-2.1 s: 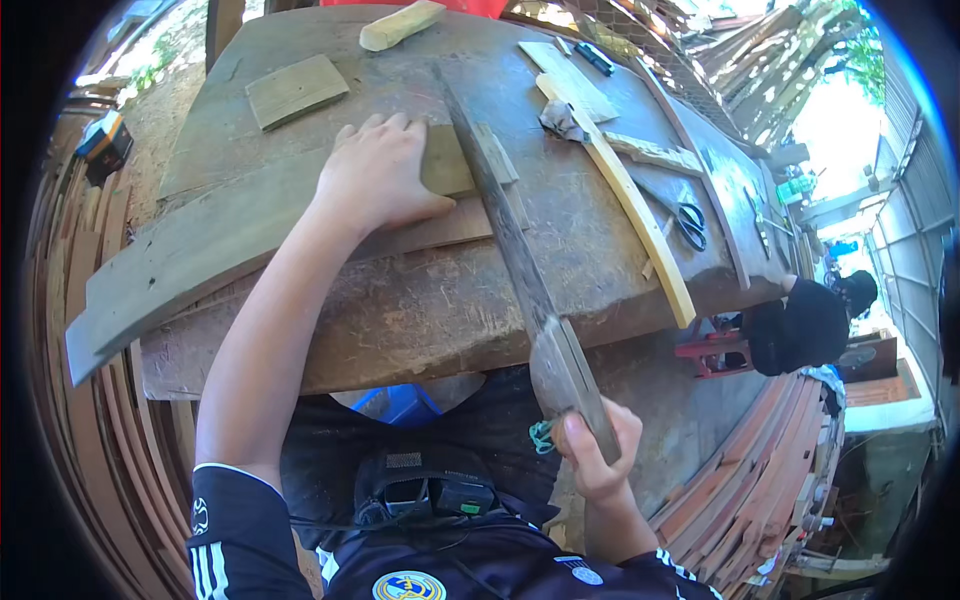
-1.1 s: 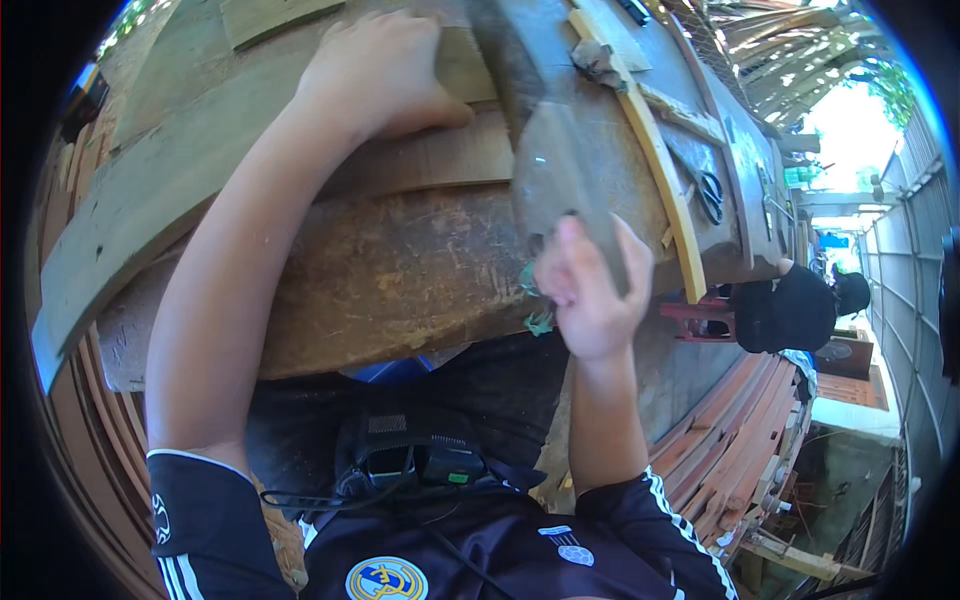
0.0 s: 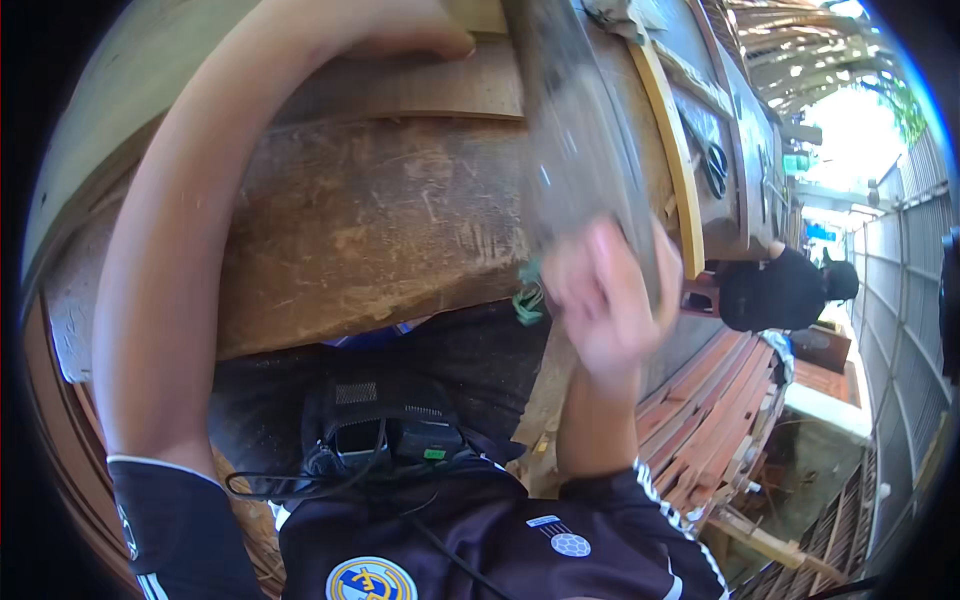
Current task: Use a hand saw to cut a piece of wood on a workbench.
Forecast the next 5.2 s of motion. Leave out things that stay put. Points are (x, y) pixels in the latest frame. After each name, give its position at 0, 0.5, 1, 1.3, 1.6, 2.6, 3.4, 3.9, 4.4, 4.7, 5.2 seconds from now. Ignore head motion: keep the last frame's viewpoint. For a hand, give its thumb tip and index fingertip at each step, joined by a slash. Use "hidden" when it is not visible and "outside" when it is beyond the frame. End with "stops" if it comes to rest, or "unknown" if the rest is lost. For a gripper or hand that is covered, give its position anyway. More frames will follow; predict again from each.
hand saw with wooden handle: (567, 105) (548, 76) (552, 92) (565, 94) (568, 111) (559, 83) (605, 173) (582, 189) (616, 191) (577, 100) (590, 66)
thick curved wooden plank: (150, 67) (132, 77) (148, 89) (149, 77) (186, 75) (178, 54) (160, 64) (164, 68) (185, 57) (176, 105) (190, 79)
left hand: (442, 33)/outside (444, 24)/outside (431, 32)/outside (433, 31)/outside (461, 64)/(430, 18) (463, 45)/outside (434, 12)/outside (452, 37)/outside (463, 29)/outside (475, 71)/(430, 14) (474, 43)/outside
right hand: (597, 258)/(579, 259) (606, 236)/(584, 239) (596, 270)/(581, 233) (627, 270)/(600, 266) (596, 274)/(578, 306) (577, 240)/(561, 244) (652, 334)/(624, 314) (610, 357)/(595, 351) (648, 344)/(624, 306) (599, 240)/(586, 247) (646, 179)/(639, 226)

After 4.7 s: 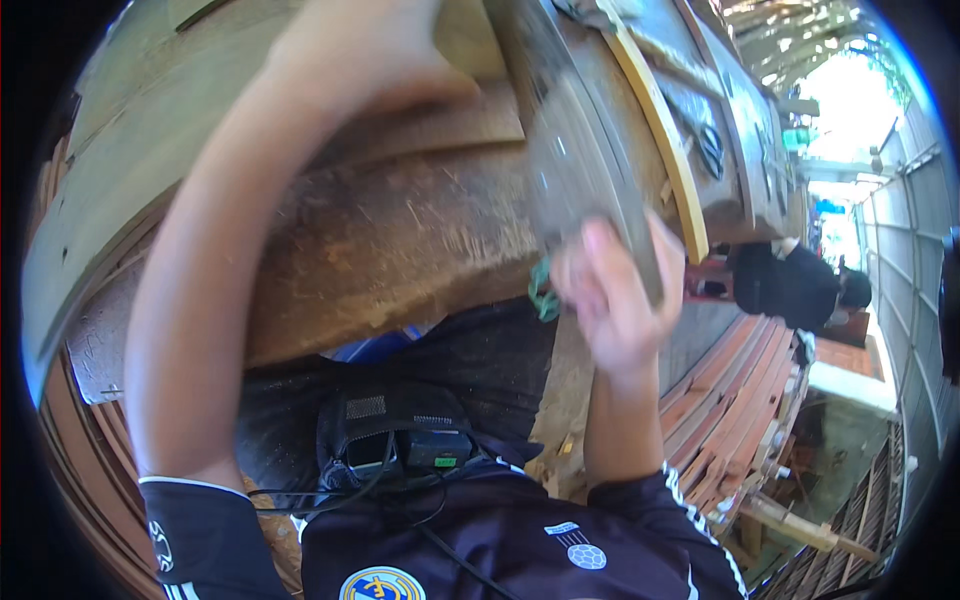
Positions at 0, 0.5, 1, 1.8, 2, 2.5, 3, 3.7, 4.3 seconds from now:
hand saw with wooden handle: (562, 97) (574, 64) (571, 57) (559, 42) (518, 42) (500, 47) (571, 53) (573, 63) (551, 166)
thick curved wooden plank: (187, 127) (199, 104) (208, 83) (193, 92) (190, 82) (193, 79) (188, 82) (203, 66) (200, 52)
left hand: (467, 79)/(420, 28) (465, 53)/(421, 3) (472, 46)/outside (429, 41)/outside (422, 48)/outside (419, 49)/outside (427, 52)/outside (424, 63)/outside (410, 51)/outside
right hand: (596, 231)/(585, 240) (640, 169)/(637, 216) (629, 170)/(618, 218) (564, 172)/(563, 187) (524, 190)/(535, 194) (490, 208)/(524, 220) (575, 188)/(557, 197) (611, 189)/(609, 226) (586, 366)/(591, 353)

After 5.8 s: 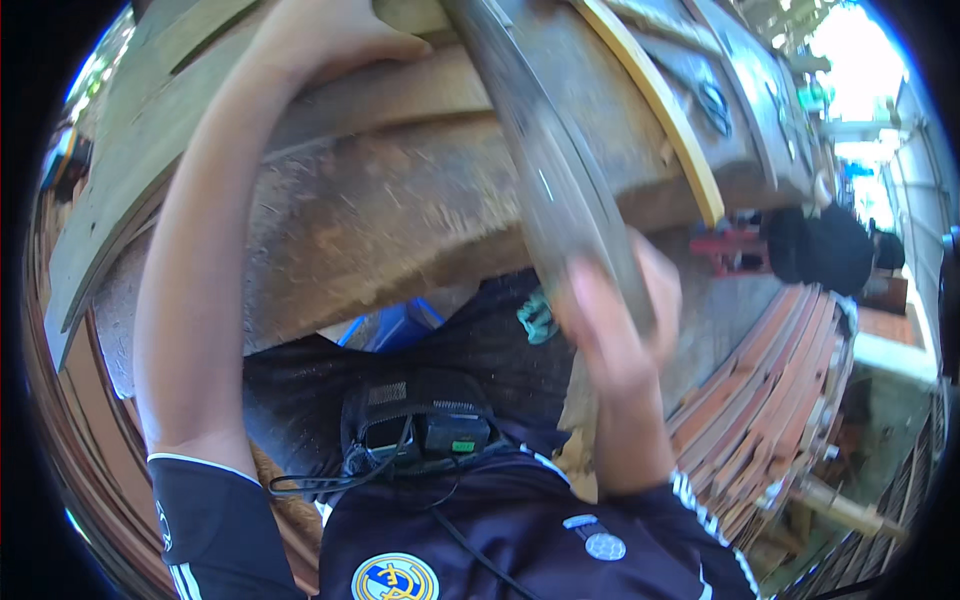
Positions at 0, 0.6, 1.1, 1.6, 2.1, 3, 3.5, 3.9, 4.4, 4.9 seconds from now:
hand saw with wooden handle: (533, 127) (531, 132) (549, 144) (588, 165) (587, 163) (579, 63) (586, 70) (592, 62) (586, 63) (580, 59)
thick curved wooden plank: (180, 120) (188, 121) (195, 118) (184, 127) (196, 125) (313, 83) (346, 79) (340, 142) (347, 137) (195, 92)
left hand: (406, 52)/outside (422, 59)/outside (427, 60)/outside (429, 46)/outside (418, 58)/outside (430, 166)/(435, 39) (453, 167)/(439, 33) (447, 184)/(432, 113) (453, 159)/(418, 117) outside/(295, 11)
right hand: (562, 244)/(554, 247) (542, 239)/(547, 253) (584, 283)/(572, 260) (657, 303)/(647, 332) (651, 312)/(652, 341) (652, 168)/(642, 189) (659, 163)/(647, 188) (655, 152)/(645, 183) (659, 155)/(650, 184) (651, 148)/(644, 179)

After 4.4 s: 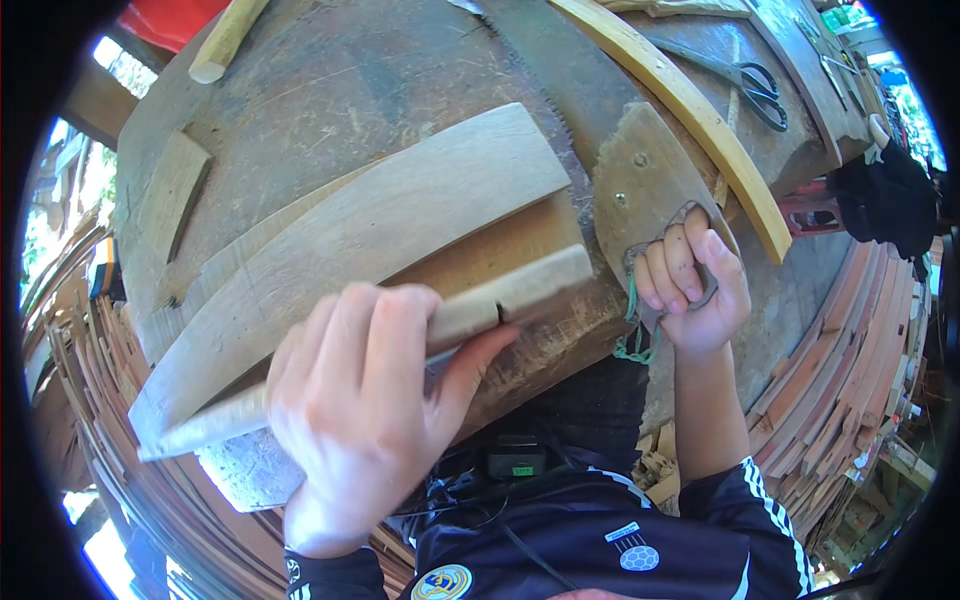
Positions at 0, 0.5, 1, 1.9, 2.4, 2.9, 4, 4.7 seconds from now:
hand saw with wooden handle: (607, 108) (599, 103) (593, 92) (596, 100) (519, 58) (519, 80) outside outside
thick curved wooden plank: (353, 360) (194, 322) (189, 343) (215, 359) (215, 350) (240, 314) (261, 331) (300, 323)
thin pale curved board: (330, 247) (330, 247) (330, 247) (330, 247) (301, 266) (341, 264) (297, 297) (307, 309)
thin brown board: (285, 225) (285, 225) (285, 225) (285, 225) (350, 332) (353, 327) (198, 320) (199, 325)
left hand: (472, 327)/(414, 314) (206, 106)/(238, 184) (219, 147)/(255, 196) (239, 181)/(240, 198) (308, 146)/(298, 169) (429, 118)/(396, 138) (360, 91)/(353, 118) (439, 62)/(439, 69)
right hand: (718, 229)/(708, 265) (708, 210)/(702, 249) (704, 207)/(700, 246) (676, 244)/(670, 273) (509, 259)/(575, 195) (514, 280)/(562, 176) (450, 219)/(474, 96) (492, 178)/(520, 92)

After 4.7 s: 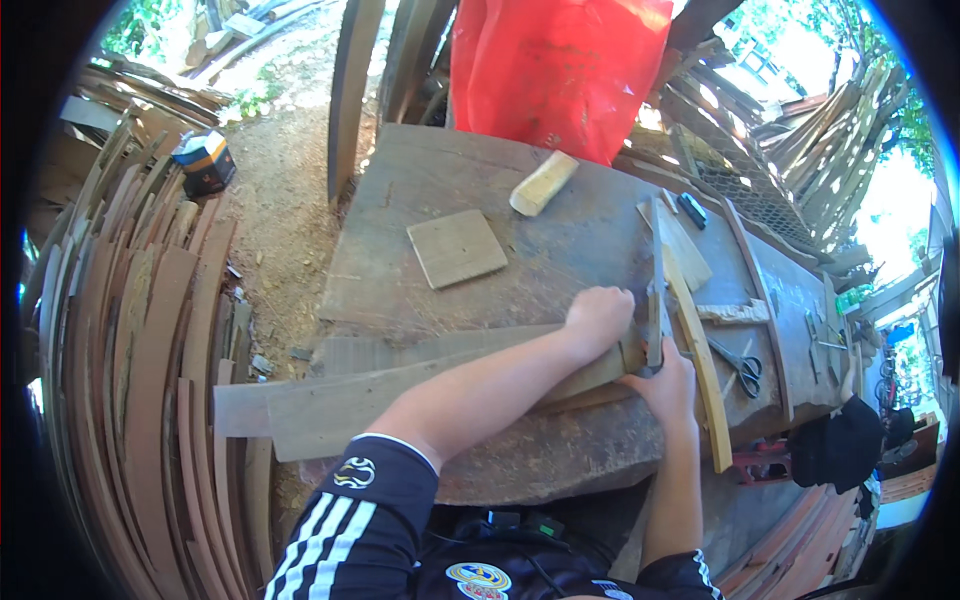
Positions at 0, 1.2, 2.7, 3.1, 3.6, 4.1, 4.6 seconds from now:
hand saw with wooden handle: (655, 285) (656, 272) (637, 369) (648, 407) (635, 358) (638, 350) (642, 366)
thick curved wooden plank: (435, 387) (444, 362) (479, 367) (461, 364) (454, 365) (465, 366) (482, 371)
thin pale curved board: (442, 382) (475, 389) (649, 417) stops
thin brown board: (442, 345) (442, 356) (390, 355) stops
left hand: (624, 310)/(618, 310) (541, 383)/(540, 312) (603, 374)/(578, 308) (602, 358)/(570, 295) (606, 364)/(575, 298) (609, 363)/(579, 296) (610, 373)/(586, 305)
right hand: (621, 379)/(652, 347) (612, 356)/(640, 335) (654, 450)/(650, 449) (683, 494)/(677, 497) (658, 433)/(652, 444) (661, 420)/(652, 434) (676, 439)/(658, 456)

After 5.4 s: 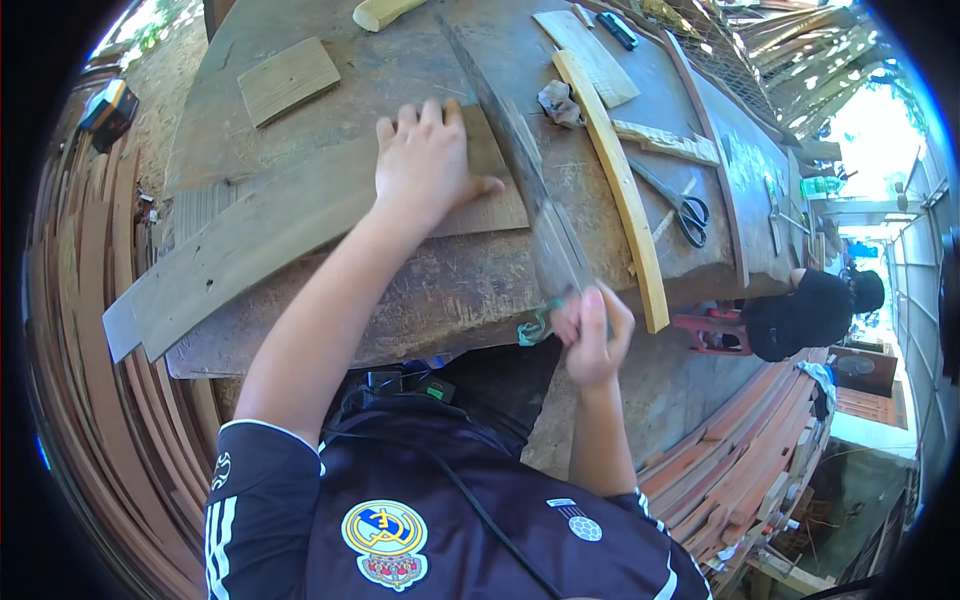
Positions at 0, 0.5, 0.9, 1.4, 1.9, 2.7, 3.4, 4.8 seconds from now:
hand saw with wooden handle: (528, 183) (540, 174) (557, 240) (534, 200) (557, 210) (583, 300) (582, 284) (562, 203)
thick curved wooden plank: (300, 207) (327, 204) (307, 203) (295, 218) (300, 220) (293, 204) (285, 206) (326, 228)
left hand: (490, 182)/(441, 102) (500, 192)/(452, 109) (497, 190)/(452, 106) (453, 209)/(431, 127) (464, 221)/(446, 136) (446, 178)/(418, 101) (439, 169)/(404, 95) (471, 212)/(445, 134)
right hand: (598, 295)/(578, 328) (592, 271)/(572, 295) (615, 345)/(588, 367) (585, 297)/(564, 327) (620, 300)/(593, 334) (656, 415)/(631, 439) (642, 397)/(629, 408) (608, 297)/(589, 321)

